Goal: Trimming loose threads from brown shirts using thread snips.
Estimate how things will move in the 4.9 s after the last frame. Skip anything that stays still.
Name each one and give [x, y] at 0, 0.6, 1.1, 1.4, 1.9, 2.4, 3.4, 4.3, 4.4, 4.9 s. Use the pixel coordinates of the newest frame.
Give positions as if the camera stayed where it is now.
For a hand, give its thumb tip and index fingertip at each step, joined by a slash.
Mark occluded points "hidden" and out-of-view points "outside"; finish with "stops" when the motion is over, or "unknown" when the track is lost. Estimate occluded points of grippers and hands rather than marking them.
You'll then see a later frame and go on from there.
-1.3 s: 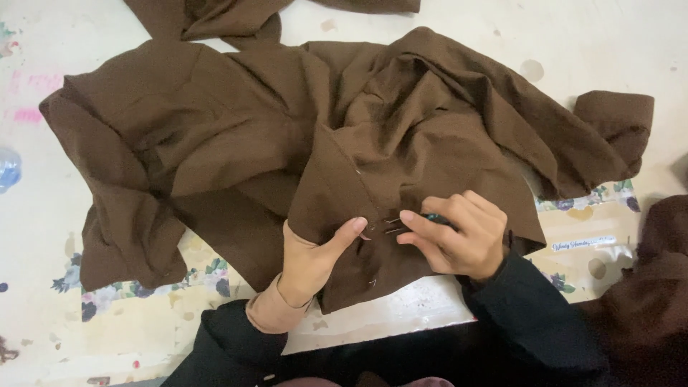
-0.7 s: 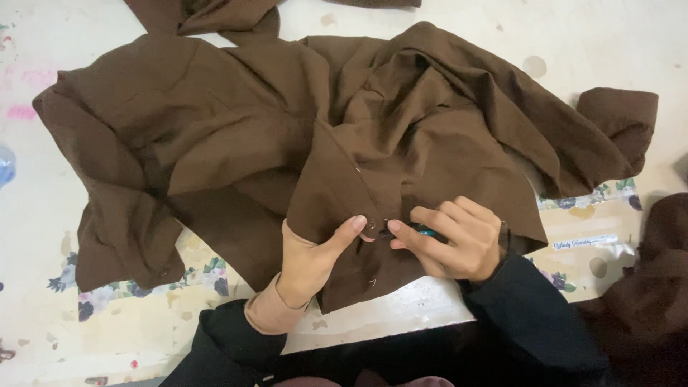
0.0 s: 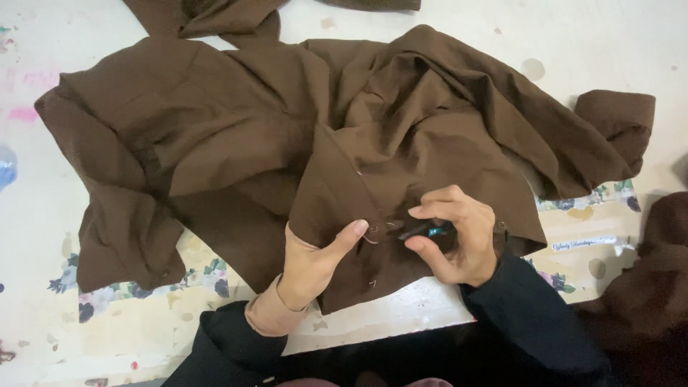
brown button-up shirt: [328, 156] [328, 157] [327, 164] [336, 187] [343, 204] [345, 208] [345, 212] [340, 206] stops
black and teal thread snips: [424, 229] [426, 240] [490, 202] [431, 305] [427, 358] [449, 327] [440, 338] [438, 331] [435, 330] [432, 336]
left hand: [360, 219]/[355, 197] [363, 225]/[358, 198] [369, 228]/[354, 195] [376, 261]/[362, 229] [379, 303]/[369, 277] [378, 310]/[369, 282] [377, 311]/[370, 283] [374, 307]/[364, 278] stops
right hand: [405, 238]/[408, 208] [392, 221]/[393, 222] [461, 190]/[452, 199] [397, 285]/[398, 264] [402, 335]/[392, 335] [425, 330]/[433, 315] [421, 335]/[420, 333] [412, 330]/[420, 330] [408, 333]/[417, 327] [413, 330]/[421, 328]

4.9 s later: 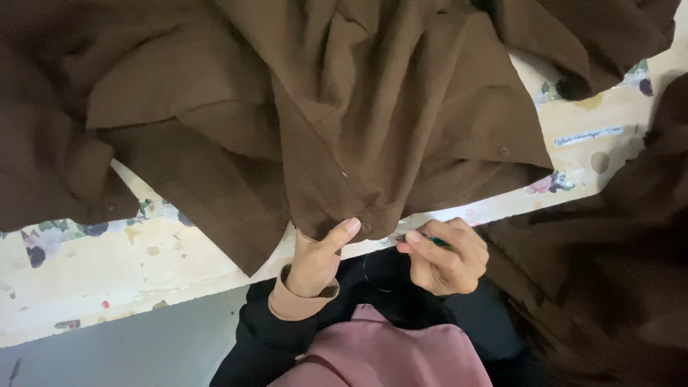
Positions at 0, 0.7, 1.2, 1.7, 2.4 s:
brown button-up shirt: [307, 106] [306, 105] [307, 108] [310, 110] [312, 93]
black and teal thread snips: [419, 240] [411, 242] [408, 243] [439, 244] [461, 210]
left hand: [354, 220]/[340, 188] [354, 224]/[343, 195] [354, 225]/[347, 194] [361, 223]/[348, 195] [373, 220]/[336, 186]
right hand: [398, 236]/[407, 233] [395, 236]/[405, 242] [388, 238]/[389, 242] [396, 245]/[421, 214] [430, 198]/[418, 170]

